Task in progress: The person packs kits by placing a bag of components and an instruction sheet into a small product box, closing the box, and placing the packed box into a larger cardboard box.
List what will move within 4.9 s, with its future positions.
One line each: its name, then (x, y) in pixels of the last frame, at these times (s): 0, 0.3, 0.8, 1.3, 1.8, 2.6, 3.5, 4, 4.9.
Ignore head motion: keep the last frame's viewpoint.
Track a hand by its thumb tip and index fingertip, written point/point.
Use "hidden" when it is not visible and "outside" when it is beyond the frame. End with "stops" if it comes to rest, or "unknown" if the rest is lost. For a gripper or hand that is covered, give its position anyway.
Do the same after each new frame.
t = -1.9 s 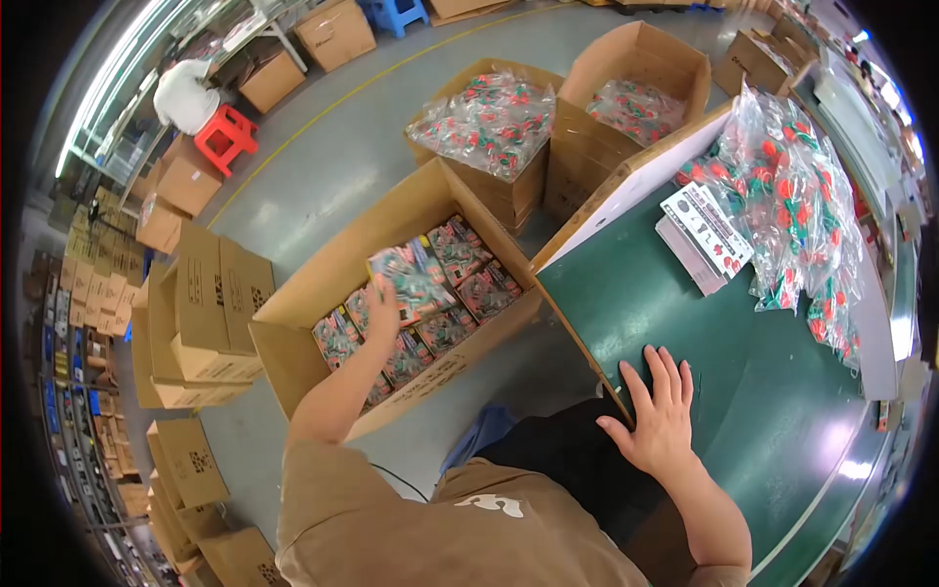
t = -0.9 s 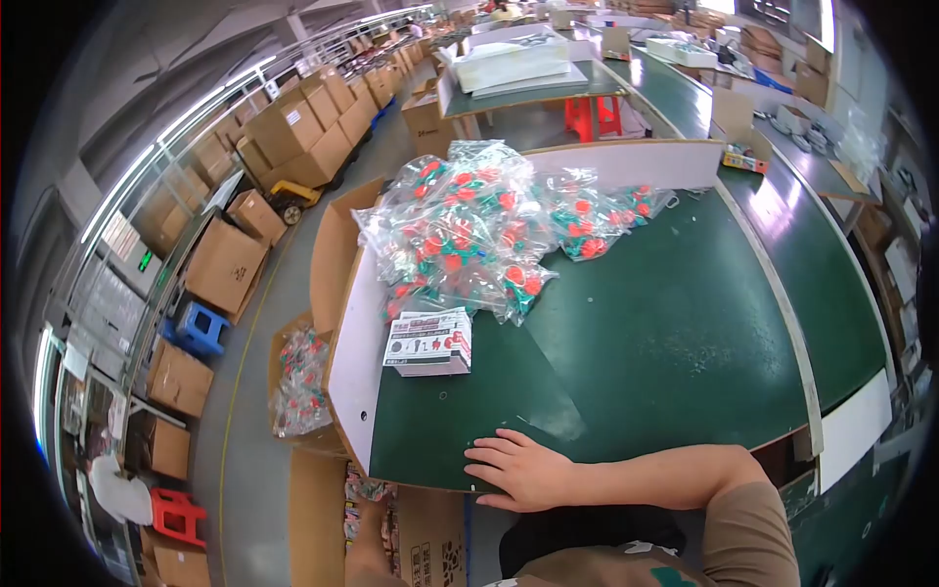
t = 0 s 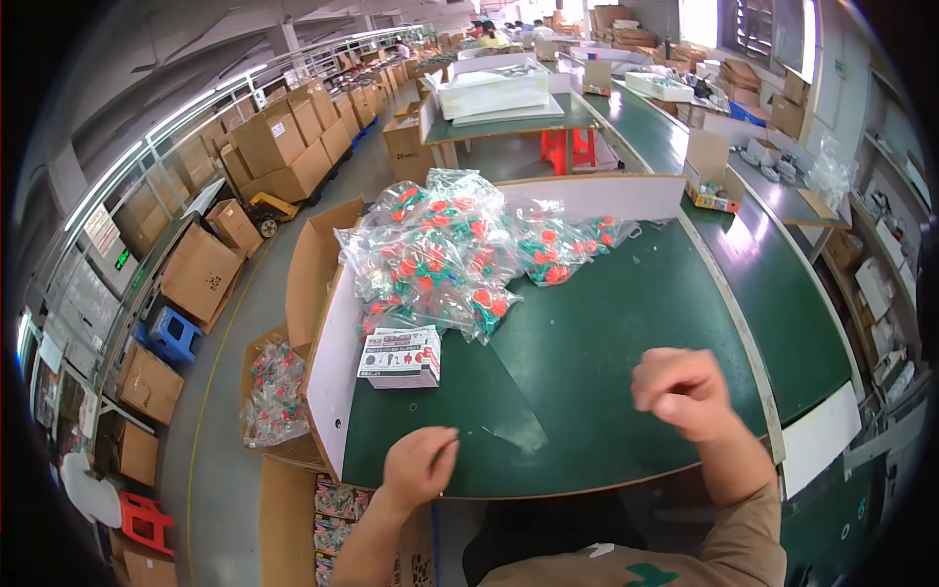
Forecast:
colorful kit box with hinged lid: (710, 181) (710, 181) (710, 181) (710, 181) (710, 181) (710, 181) (739, 213) (735, 233) (616, 358)
left hand: (447, 446)/(450, 434) (547, 384)/(558, 374) (542, 391)/(551, 383) (532, 383)/(541, 375) (536, 385)/(544, 376) (534, 385)/(542, 376) (544, 388)/(547, 384) (545, 386)/(546, 382) (431, 368)/(399, 340)
right hand: (643, 416)/(636, 413) (823, 544)/(826, 539) (817, 543)/(811, 565) (787, 547)/(785, 571) (789, 559)/(784, 580) (762, 383)/(751, 400) (724, 245)/(732, 233) (718, 267)/(725, 264) (695, 397)/(699, 380)

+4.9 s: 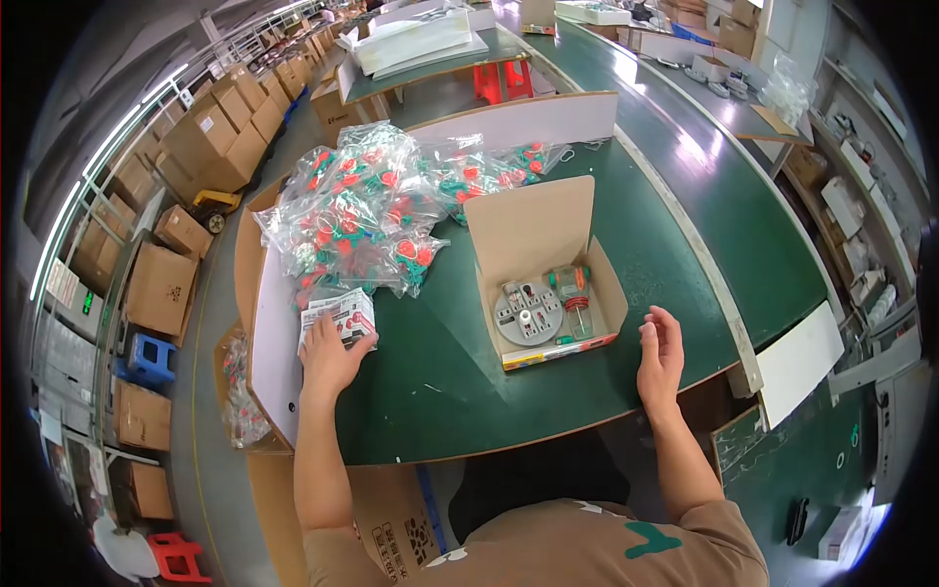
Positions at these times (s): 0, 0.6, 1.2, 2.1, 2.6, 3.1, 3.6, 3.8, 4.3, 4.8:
colorful kit box with hinged lid: (546, 298) (546, 298) (546, 298) (546, 298) (546, 298) (546, 298) (541, 310) (535, 310) (530, 322) (527, 322)
clear bag of red and green components: hidden (364, 229) (372, 226) (540, 306) (534, 306) (545, 329) (545, 329) (545, 329) hidden hidden
printed instruction sheet: (340, 316) (340, 316) (342, 316) (343, 317) (390, 299) (544, 290) (544, 290) (544, 290) hidden hidden
left hand: (365, 333)/(329, 311) (374, 260)/(362, 231) (364, 278)/(362, 244) (339, 342)/(323, 322) (386, 336)/(383, 306) (474, 339)/(468, 318) (499, 311)/(502, 292) (497, 296)/(508, 277) (513, 375)/(524, 333) (510, 370)/(515, 342)
right hand: (647, 328)/(651, 309) (637, 328)/(639, 312) (628, 334)/(630, 317) (561, 332)/(564, 311) (557, 326)/(555, 297) (644, 283)/(637, 265) (587, 310)/(575, 292) (596, 271)/(590, 253) (571, 358)/(549, 328) (565, 363)/(548, 335)

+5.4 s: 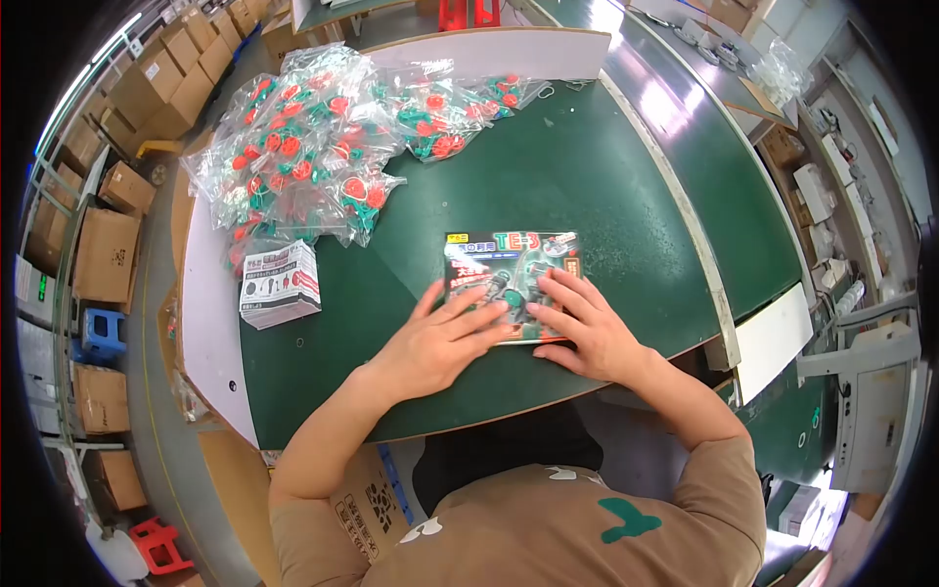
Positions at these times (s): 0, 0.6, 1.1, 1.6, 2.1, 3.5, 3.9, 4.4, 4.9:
colorful kit box with hinged lid: (514, 286) (460, 230) (489, 254) (460, 272) (458, 273) (241, 507) (342, 524) hidden hidden
left hand: (477, 348)/(499, 325) (429, 310)/(404, 256) (384, 281)/(387, 233) (417, 260)/(420, 233) (397, 264)/(391, 234) (251, 534)/(246, 523) (342, 505)/(355, 499) (268, 486)/(270, 488) (439, 317)/(428, 318)
right hand: (539, 347)/(523, 314) (543, 283)/(527, 224) (577, 251)/(559, 218) (497, 255)/(509, 213) (502, 265)/(509, 229) (370, 443)/(341, 412) (371, 440)/(340, 408) (428, 370)/(413, 357) (520, 268)/(548, 285)

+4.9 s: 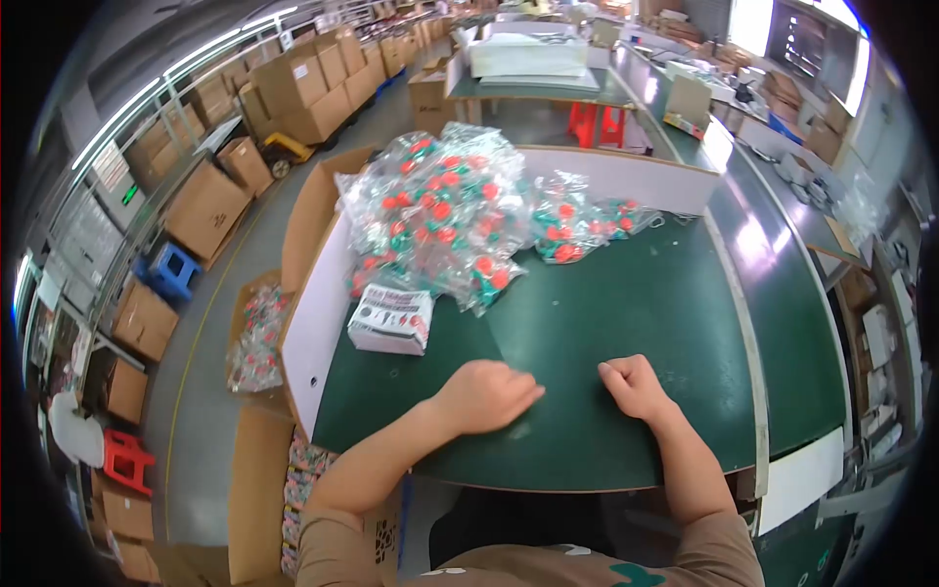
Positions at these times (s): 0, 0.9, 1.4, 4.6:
left hand: (530, 391)/(521, 389) (539, 378)/(536, 375) (543, 378)/(544, 368) (541, 382)/(545, 369)

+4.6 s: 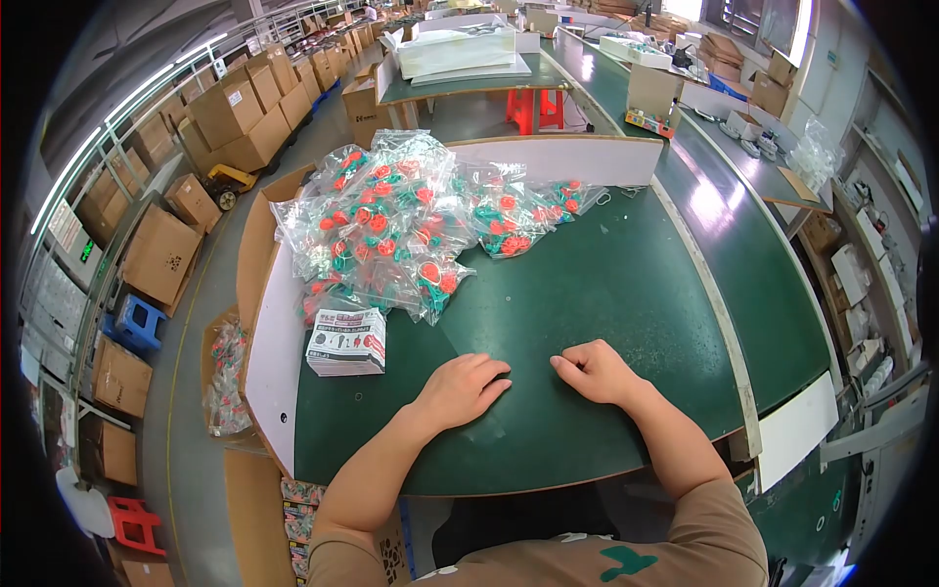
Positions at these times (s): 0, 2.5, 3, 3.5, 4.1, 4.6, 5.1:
left hand: (505, 383)/(506, 369) (504, 383)/(507, 367) (503, 382)/(510, 359) (504, 382)/(510, 361) (499, 380)/(501, 360) (502, 385)/(495, 379) (501, 387)/(490, 384)
right hand: (560, 364)/(582, 378) (559, 364)/(582, 379) (559, 365)/(581, 379) (559, 365)/(582, 378) (557, 365)/(581, 378) (554, 357)/(577, 375) (505, 387)/(532, 400)

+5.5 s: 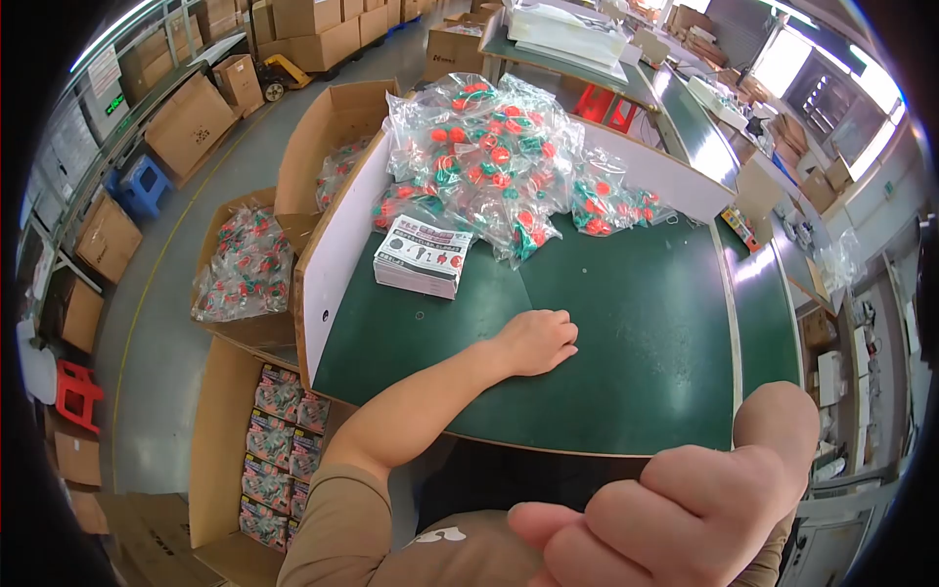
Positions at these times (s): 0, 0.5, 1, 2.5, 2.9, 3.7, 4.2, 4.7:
colorful kit box with hinged lid: (751, 210) (751, 210) (751, 210) (661, 329) stops
clear bag of red and green components: hidden hidden hidden (494, 198) (524, 178) (669, 329) (628, 330) (644, 337)
left hand: (566, 349)/(559, 345) (567, 345)/(559, 342) (575, 348)/(570, 345) (506, 231)/(506, 224) (522, 208)/(517, 209) (660, 299)/(664, 275) (440, 298)/(447, 258) (419, 293)/(433, 267)
right hand: (546, 526)/(596, 529) (675, 521)/(703, 524) (638, 331)/(653, 336) (630, 389)/(638, 381) (697, 400)/(705, 389) (697, 403)/(709, 391) (636, 332)/(638, 313) (711, 390)/(726, 373)

